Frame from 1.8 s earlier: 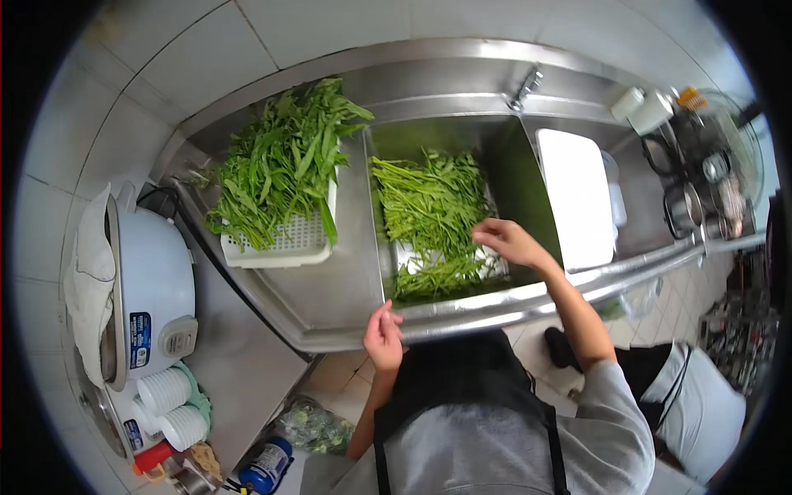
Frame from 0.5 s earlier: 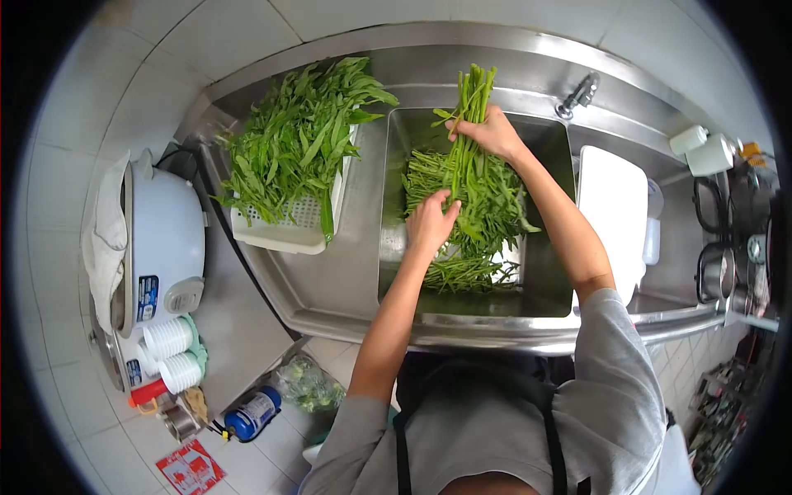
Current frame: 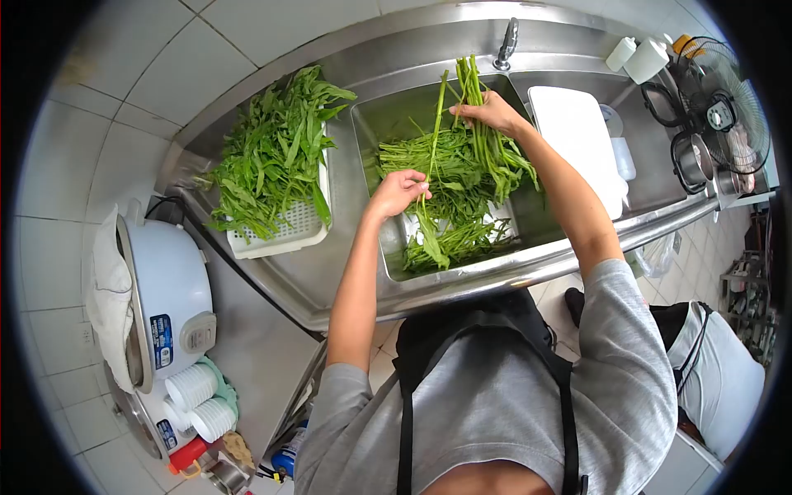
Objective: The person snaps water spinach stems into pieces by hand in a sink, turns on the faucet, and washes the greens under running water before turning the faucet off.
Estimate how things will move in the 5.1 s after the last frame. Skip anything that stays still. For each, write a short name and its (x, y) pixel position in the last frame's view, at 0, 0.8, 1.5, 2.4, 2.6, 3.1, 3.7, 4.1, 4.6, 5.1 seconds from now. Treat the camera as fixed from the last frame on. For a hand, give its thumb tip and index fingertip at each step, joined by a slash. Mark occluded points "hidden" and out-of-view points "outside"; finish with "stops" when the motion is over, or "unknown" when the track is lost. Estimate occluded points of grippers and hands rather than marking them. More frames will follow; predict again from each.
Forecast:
bunch of water spinach stems: (483, 134) (511, 128) (486, 131) (539, 161) (528, 160) (534, 159) (539, 163) (539, 162) (532, 153) (527, 148)
left hand: (427, 185)/(426, 180) (454, 168)/(457, 168) (437, 165)/(443, 170) (464, 190)/(454, 187) (505, 183)/(496, 179) (488, 175)/(484, 177) (487, 178)/(484, 185) (490, 169)/(488, 175) (473, 146)/(475, 158) (473, 132)/(467, 137)
right hand: (451, 110)/(461, 116) (485, 95)/(494, 111) (471, 110)/(478, 120) (532, 121)/(529, 132) (526, 117)/(521, 129) (520, 134)/(520, 142) (519, 125)/(527, 138) (517, 123)/(531, 143) (518, 115)/(525, 132) (505, 119)/(516, 138)

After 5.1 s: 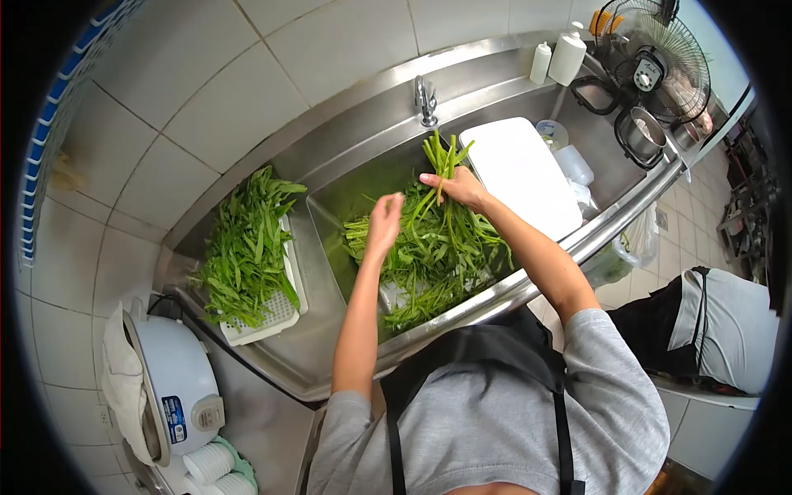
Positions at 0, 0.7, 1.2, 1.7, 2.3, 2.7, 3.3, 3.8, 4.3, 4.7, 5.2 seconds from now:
bunch of water spinach stems: (450, 198) (484, 193) (459, 199) (454, 204) (453, 199) (449, 211) (458, 210) (459, 205) (457, 204) (451, 203) (435, 199)
left hand: (399, 199)/(399, 203) (382, 244)/(374, 247) (449, 228)/(439, 223) (439, 226)/(436, 226) (413, 213)/(418, 220) (389, 224)/(397, 229) (404, 203)/(393, 200) (443, 230)/(436, 229) (419, 229)/(419, 231) (421, 226)/(426, 232) (375, 221)/(382, 228)
right hand: (422, 178)/(439, 192) (466, 161)/(474, 171) (439, 170)/(456, 180) (433, 175)/(450, 188) (435, 170)/(441, 180) (429, 180)/(433, 188) (432, 199)/(440, 199) (442, 178)/(447, 185) (435, 183)/(445, 190) (426, 184)/(440, 190) (408, 187)/(422, 196)

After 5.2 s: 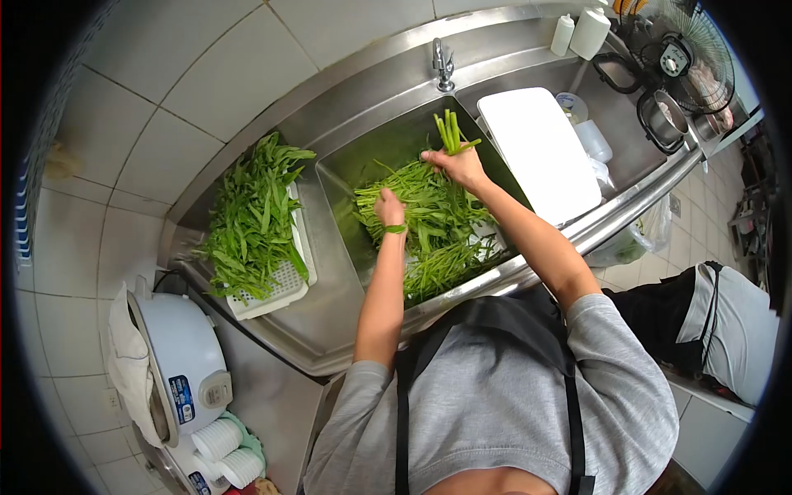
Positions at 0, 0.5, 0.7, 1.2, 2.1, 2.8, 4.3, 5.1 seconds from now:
bunch of water spinach stems: (453, 167) (465, 171) (461, 168) (466, 169) (452, 166) (462, 157) (458, 172) (502, 164)
left hand: (388, 189)/(396, 196) (453, 210)/(439, 200) (452, 208)/(441, 199) (432, 212)/(432, 212) (409, 199)/(407, 198) (417, 184)/(430, 191) (443, 189)/(434, 194) (412, 232)/(404, 230)
right hand: (425, 153)/(439, 163) (441, 139)/(448, 151) (438, 148)/(450, 158) (450, 137)/(460, 154) (442, 140)/(450, 153) (449, 131)/(456, 149) (443, 163)/(452, 166) (487, 135)/(492, 146)

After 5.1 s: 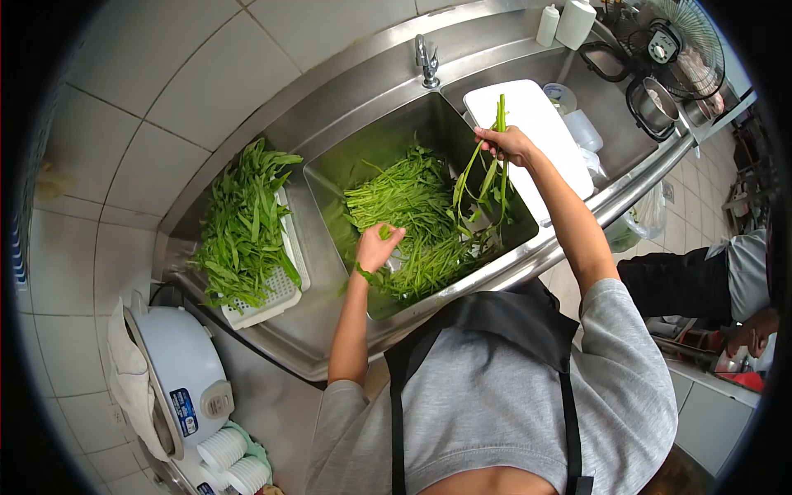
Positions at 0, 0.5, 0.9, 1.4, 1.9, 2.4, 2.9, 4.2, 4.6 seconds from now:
bunch of water spinach stems: (491, 158) (472, 160) (462, 167) (507, 155) (512, 142) (473, 140) (461, 140) (448, 157) (446, 166)
left hand: (403, 232)/(395, 231) (446, 189)/(439, 188) (414, 188)/(419, 191) (442, 184)/(441, 194) (438, 180)/(427, 173) (450, 181)/(441, 180) (422, 173)/(425, 182) (416, 171)/(417, 180) (415, 185)/(414, 194)
right hand: (475, 130)/(480, 141) (447, 142)/(455, 153) (443, 150)/(444, 161) (501, 130)/(495, 137) (523, 94)/(513, 99) (471, 101)/(463, 111) (456, 116)/(456, 133) (434, 145)/(448, 159) (437, 147)/(455, 166)

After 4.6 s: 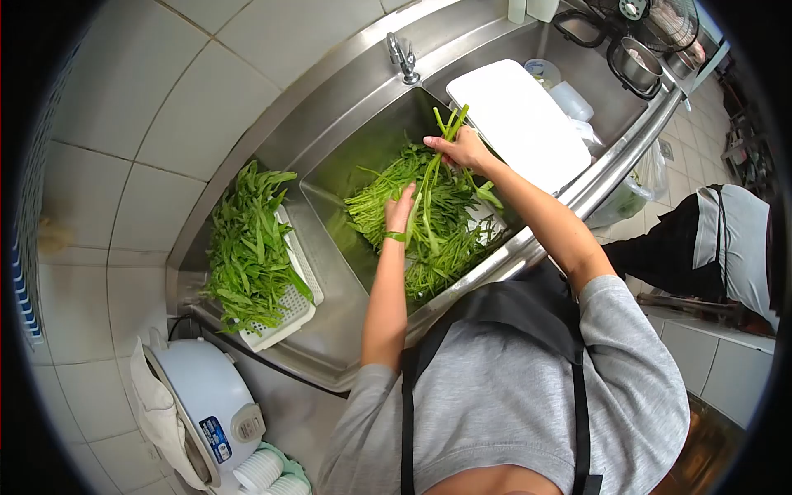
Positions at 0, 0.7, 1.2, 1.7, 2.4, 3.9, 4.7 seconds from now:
bunch of water spinach stems: (438, 158) (439, 156) (435, 153) (452, 153) (452, 150) (458, 200) hidden
left hand: (412, 183)/(412, 191) (433, 177)/(427, 174) (422, 169)/(417, 170) (397, 192)/(403, 196) (445, 185)/(436, 186) (349, 210)/(359, 212) (359, 234)/(364, 240)
right hand: (426, 141)/(447, 157) (419, 149)/(450, 158) (418, 146)/(443, 159) (445, 117)/(447, 138) (445, 121)/(457, 139) (448, 215)/(466, 204) (384, 250)/(388, 248)

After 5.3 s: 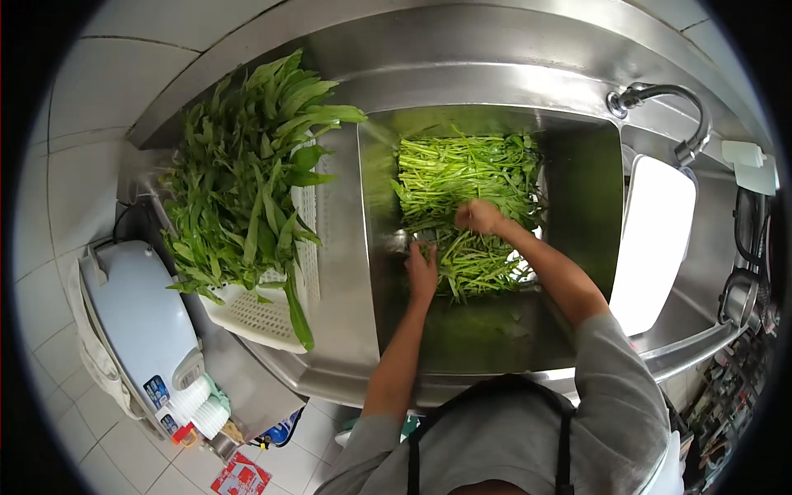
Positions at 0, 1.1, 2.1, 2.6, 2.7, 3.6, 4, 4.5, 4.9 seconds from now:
bunch of water spinach stems: hidden (496, 142) (595, 259) (603, 282) (601, 290) (606, 263) (618, 274) (596, 293) (576, 301)
left hand: (433, 245)/(424, 245) (444, 252)/(433, 247) (506, 279)/(490, 257) (539, 326)/(523, 307) (552, 331)/(538, 304) (413, 250)/(425, 254) (492, 358)/(482, 335) (491, 300)/(489, 288) (537, 325)/(515, 295)
right hand: (461, 223)/(460, 223) (484, 132)/(485, 120) (584, 286)/(594, 232) (604, 257)/(607, 238) (601, 268)/(609, 252) (622, 219)/(611, 214) (627, 249)/(617, 235) (607, 293)/(597, 273) (570, 303)/(576, 287)

